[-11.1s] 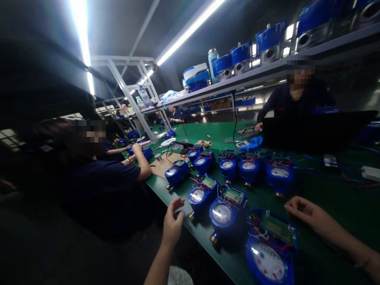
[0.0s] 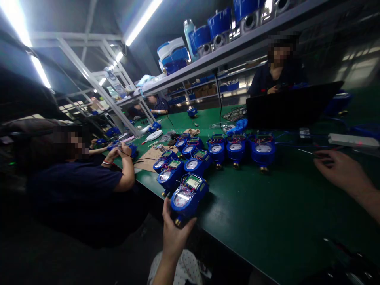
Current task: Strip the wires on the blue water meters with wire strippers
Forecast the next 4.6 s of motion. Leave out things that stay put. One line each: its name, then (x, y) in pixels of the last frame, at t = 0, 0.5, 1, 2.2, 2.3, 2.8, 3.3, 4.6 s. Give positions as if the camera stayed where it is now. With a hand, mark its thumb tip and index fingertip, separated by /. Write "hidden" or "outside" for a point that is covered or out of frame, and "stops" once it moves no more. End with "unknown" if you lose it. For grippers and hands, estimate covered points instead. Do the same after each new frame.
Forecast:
blue water meter: hidden hidden hidden (335, 235) (307, 225) (258, 221) (255, 213) (255, 213)
green-handled wire strippers: (350, 265) (350, 265) (350, 265) (214, 216) (214, 217) (210, 224) (209, 223) (210, 228)
left hand: (191, 215)/(166, 200) (249, 238)/(238, 218) outside (223, 243)/(229, 227) (222, 245)/(228, 227) (216, 254)/(209, 225) (213, 252)/(209, 222) (207, 258)/(203, 225)
right hand: (314, 163)/(317, 156) outside unknown

